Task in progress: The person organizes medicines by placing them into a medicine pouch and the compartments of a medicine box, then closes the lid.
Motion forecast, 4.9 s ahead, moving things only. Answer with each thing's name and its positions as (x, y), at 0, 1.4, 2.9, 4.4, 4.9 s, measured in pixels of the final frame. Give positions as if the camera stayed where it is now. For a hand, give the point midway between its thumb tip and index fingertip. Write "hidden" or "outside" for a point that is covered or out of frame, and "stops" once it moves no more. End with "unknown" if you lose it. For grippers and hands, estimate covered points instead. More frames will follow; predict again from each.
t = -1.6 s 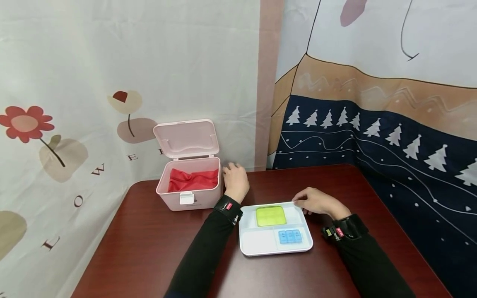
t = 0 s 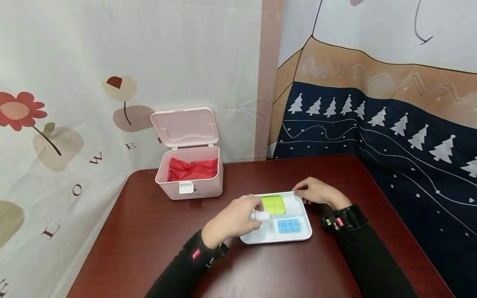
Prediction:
small white pill bottle: (260, 216) (172, 172) stops
white compartment tray: (274, 218) (273, 218) (267, 208) (186, 158) (185, 161)
left hand: (262, 219) (240, 209) (233, 210) (156, 155) (157, 158)
right hand: (296, 195) (300, 197) (300, 201) (218, 150) (216, 154)

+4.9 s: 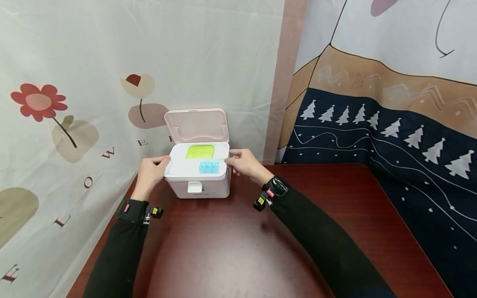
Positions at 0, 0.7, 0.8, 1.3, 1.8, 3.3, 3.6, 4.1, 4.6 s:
white compartment tray: (198, 161) (198, 161) (198, 161) (199, 163) (265, 180) stops
pink medicine box with hinged lid: (198, 171) (198, 171) (198, 171) (198, 171) (200, 171) (256, 182) (263, 186) (267, 190) (267, 191)
left hand: (168, 156) (169, 158) (169, 159) (169, 160) (172, 149) (223, 158) (230, 161) stops
right hand: (227, 155) (227, 156) (227, 156) (227, 160) (229, 150) (288, 159) (295, 164) (299, 167) (300, 163)

